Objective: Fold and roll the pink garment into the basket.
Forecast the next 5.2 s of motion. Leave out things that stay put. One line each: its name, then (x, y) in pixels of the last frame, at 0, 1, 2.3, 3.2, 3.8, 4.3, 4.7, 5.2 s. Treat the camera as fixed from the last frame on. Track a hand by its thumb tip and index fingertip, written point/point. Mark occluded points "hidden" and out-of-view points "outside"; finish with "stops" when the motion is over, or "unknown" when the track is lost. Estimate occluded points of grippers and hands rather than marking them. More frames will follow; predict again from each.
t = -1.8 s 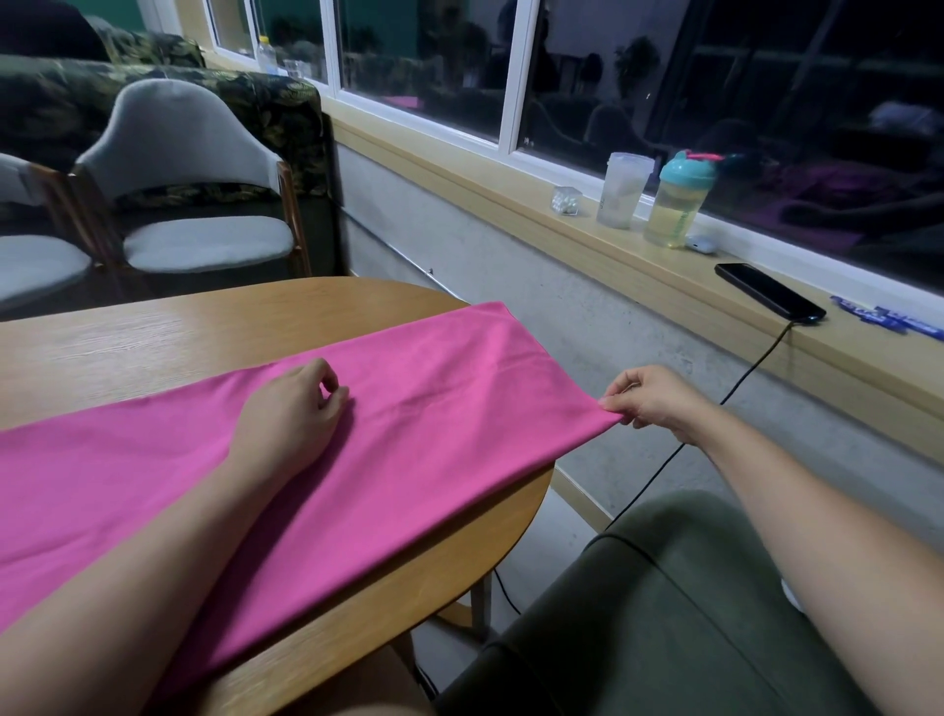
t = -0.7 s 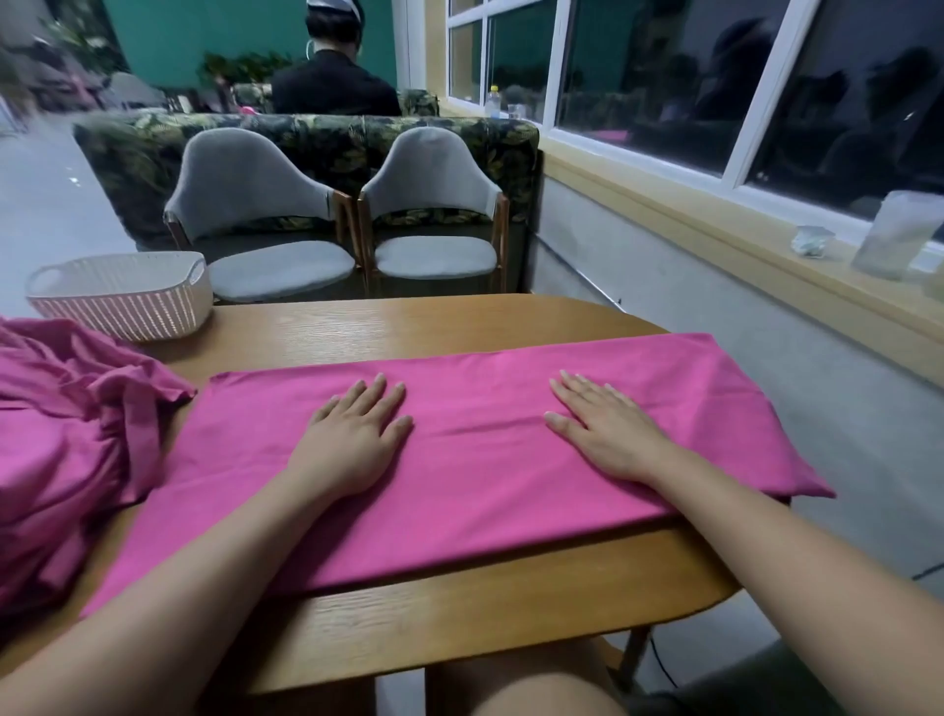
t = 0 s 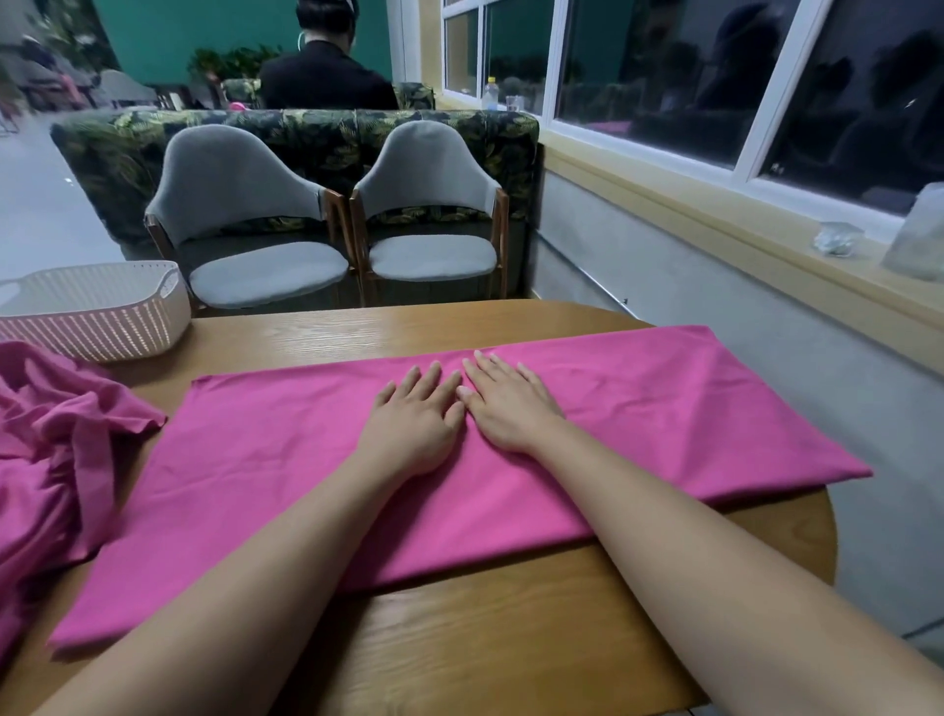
folded pink garment: (457, 458) (465, 452) (468, 443) (465, 446) (461, 447) (459, 456) (458, 559) (460, 575)
left hand: (460, 399)/(454, 366) (459, 396)/(450, 360) (454, 428)/(445, 390) (303, 390)/(282, 366) (251, 442)/(236, 409) (393, 584)/(400, 493) outside/(402, 624) outside
right hand: (465, 384)/(468, 356) (611, 359)/(618, 339) (563, 394)/(573, 365) (483, 414)/(496, 380) (485, 419)/(497, 385) (475, 526)/(469, 463) outside/(496, 571) outside/(529, 663)

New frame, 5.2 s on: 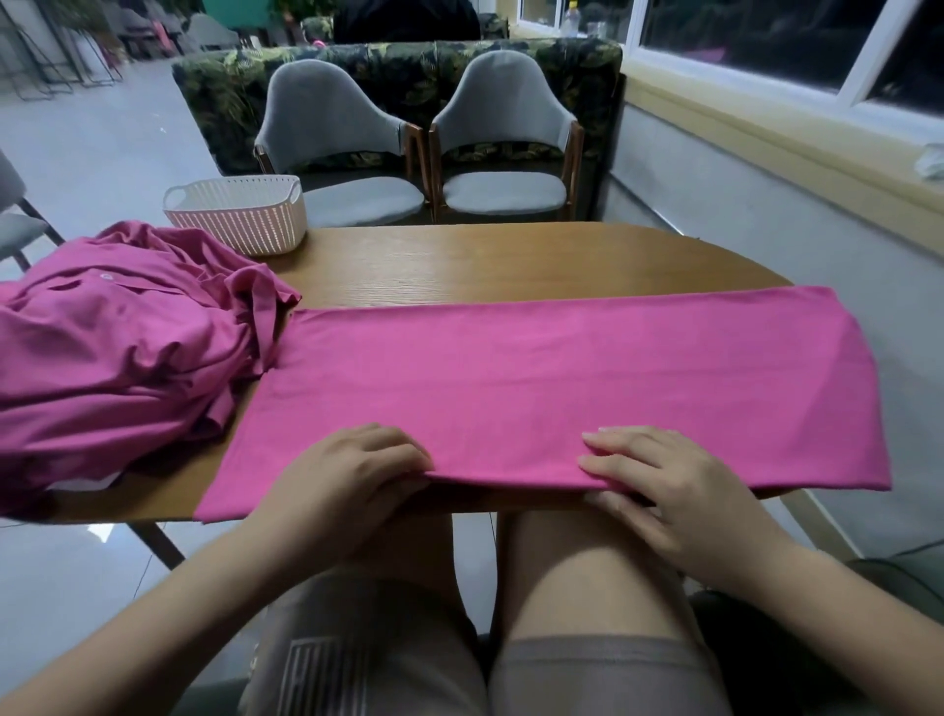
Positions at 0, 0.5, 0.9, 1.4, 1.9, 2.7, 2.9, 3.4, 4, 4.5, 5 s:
folded pink garment: (538, 387) (537, 346) (540, 341) (536, 341) (536, 344) (531, 351) (537, 352) (541, 352) (537, 353) (552, 348) (549, 348)
left hand: (428, 475)/(438, 468) (395, 322)/(383, 319) (412, 308)/(400, 305) (385, 298)/(363, 297) (526, 302)/(512, 298) (567, 303)/(564, 301) (568, 303)/(564, 300) (566, 305)/(564, 301) (564, 303)/(561, 301) (564, 304)/(562, 300) (558, 300)/(551, 299)
right hand: (597, 489)/(585, 461) (621, 321)/(621, 319) (570, 299)/(577, 306) (570, 302)/(579, 306) (570, 301)/(578, 305) (738, 377)/(742, 357) (808, 389)/(792, 364) (869, 299)/(882, 309) (861, 270)/(859, 293) (866, 327)/(902, 340) (892, 314)/(883, 317)

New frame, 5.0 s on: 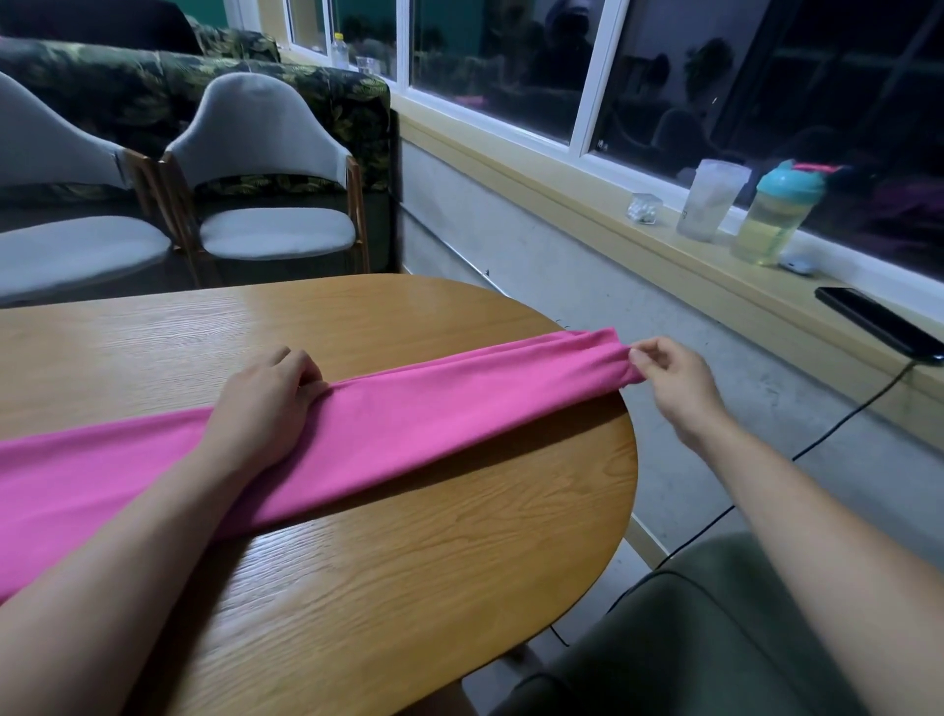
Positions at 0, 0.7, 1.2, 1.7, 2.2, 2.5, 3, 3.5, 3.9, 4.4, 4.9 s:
folded pink garment: (317, 450) (320, 451) (320, 451) (313, 448) (318, 444) (317, 443) (317, 444) (315, 443) (322, 452) (254, 460) (255, 458)
left hand: (322, 385)/(312, 386) (324, 386)/(313, 387) (330, 385)/(314, 385) (318, 378)/(305, 382) (324, 376)/(305, 375) (321, 377)/(305, 382) (317, 375)/(303, 380) (315, 372)/(301, 379) (338, 382)/(338, 378) (386, 410)/(385, 367) (391, 407)/(385, 363)
right hand: (635, 354)/(629, 357) (597, 352)/(603, 362) (596, 310)/(604, 321) (585, 304)/(587, 317) (566, 290)/(565, 297) (560, 299)/(562, 309) (589, 328)/(601, 342) (592, 328)/(599, 344) (474, 336)/(475, 328) (435, 382)/(438, 344) (528, 328)/(550, 306)

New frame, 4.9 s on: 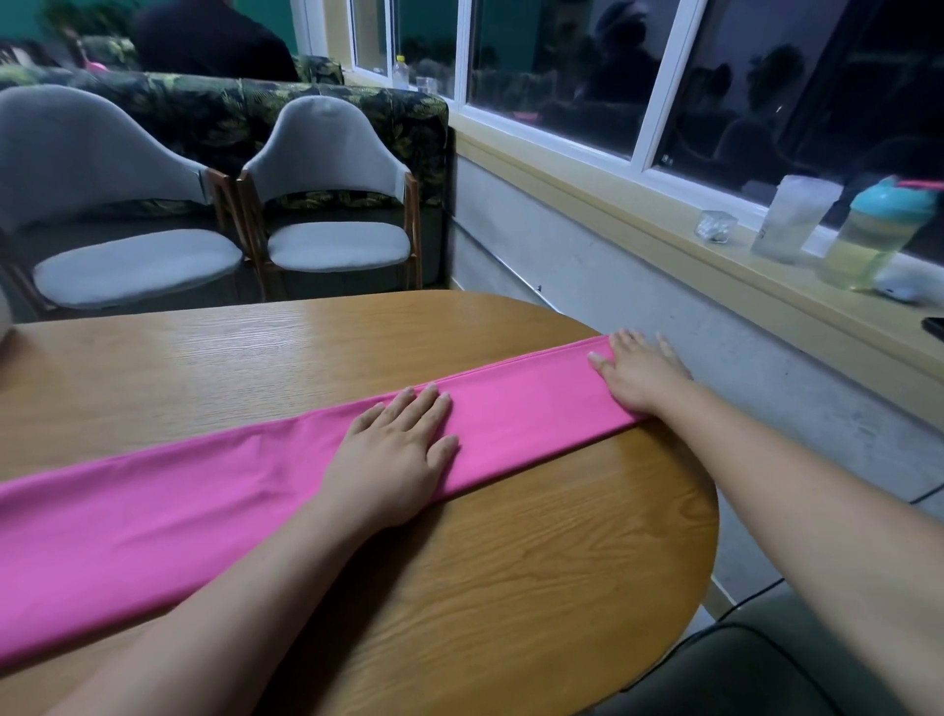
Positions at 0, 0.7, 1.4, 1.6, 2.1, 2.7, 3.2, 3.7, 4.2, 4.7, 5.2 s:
folded pink garment: (317, 472) (367, 459) (351, 462) (405, 437) (397, 437) (333, 452) (274, 473) (278, 468) (279, 465) (281, 467) (287, 467)
left hand: (454, 431)/(447, 385) (402, 448)/(397, 397) (224, 470)/(225, 415) (267, 454)/(265, 399) (221, 451)/(225, 403) (42, 492)/(34, 468) (66, 504)/(53, 486) (28, 541)/(23, 523) (24, 536)/(21, 494) (59, 515)/(43, 511) (71, 508)/(36, 510)
right hand: (592, 352)/(614, 329) (428, 401)/(430, 368) (347, 418)/(345, 369) (234, 445)/(235, 398) (210, 457)/(224, 401) (127, 492)/(135, 481) (30, 497)/(117, 501) (107, 495)/(135, 502) (89, 498)/(129, 504) stops

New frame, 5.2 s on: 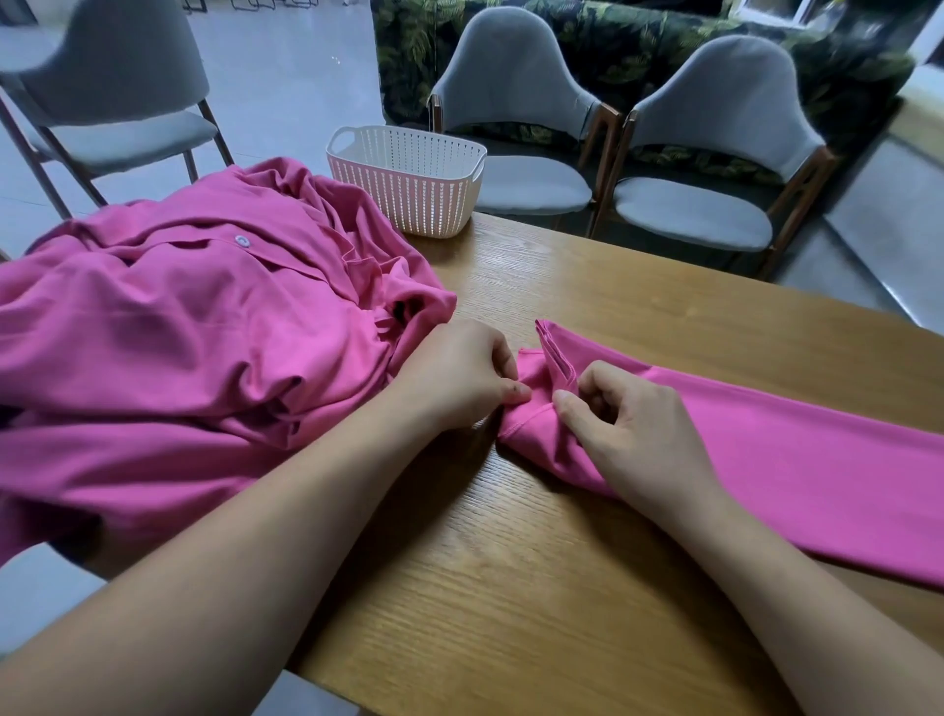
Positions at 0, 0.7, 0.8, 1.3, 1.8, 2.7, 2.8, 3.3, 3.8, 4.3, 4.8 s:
folded pink garment: (767, 469) (770, 470) (769, 470) (766, 470) (764, 469) (771, 472) (772, 470) (790, 460) (822, 459) (827, 433) (806, 387)
left hand: (527, 392)/(507, 381) (530, 395)/(509, 357) (531, 393)/(510, 356) (560, 367)/(525, 333) (532, 391)/(536, 383) (521, 416)/(522, 407) (512, 402)/(515, 388) (470, 323)/(502, 300) (593, 395)/(562, 404) (565, 343)/(552, 347) (589, 356)/(585, 346)
right hand: (561, 397)/(590, 421) (561, 393)/(586, 416) (560, 393)/(585, 416) (539, 386)/(574, 407) (556, 391)/(600, 418) (559, 391)/(601, 420) (559, 391)/(602, 420) (585, 403)/(579, 406) (638, 464)/(603, 405) (617, 399)/(595, 351) (623, 349)/(607, 314)

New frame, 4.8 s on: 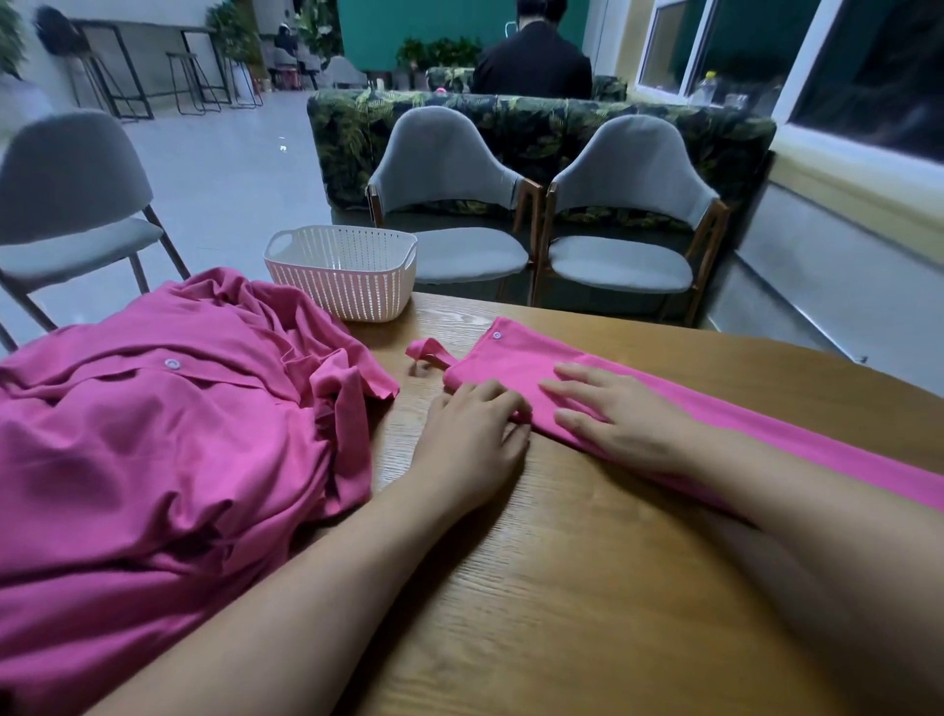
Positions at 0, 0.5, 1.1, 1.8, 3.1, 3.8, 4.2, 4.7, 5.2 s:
folded pink garment: (723, 428) (733, 438) (693, 426) (697, 481) (629, 412) (635, 426) stops
left hand: (527, 424)/(524, 412) (541, 430)/(539, 408) (548, 439)/(545, 415) (584, 463)/(582, 426) (629, 509)/(618, 475) (604, 604)/(612, 580) (625, 575)/(612, 548) (587, 496)/(586, 491) (586, 520)/(596, 518)
right hand: (559, 412)/(542, 378) (657, 455)/(626, 413) (581, 369)/(586, 347) (638, 431)/(626, 397) (620, 443)/(614, 403) (663, 598)/(651, 555) (674, 551)/(676, 543) (689, 503)/(685, 502) (685, 534)/(671, 530)

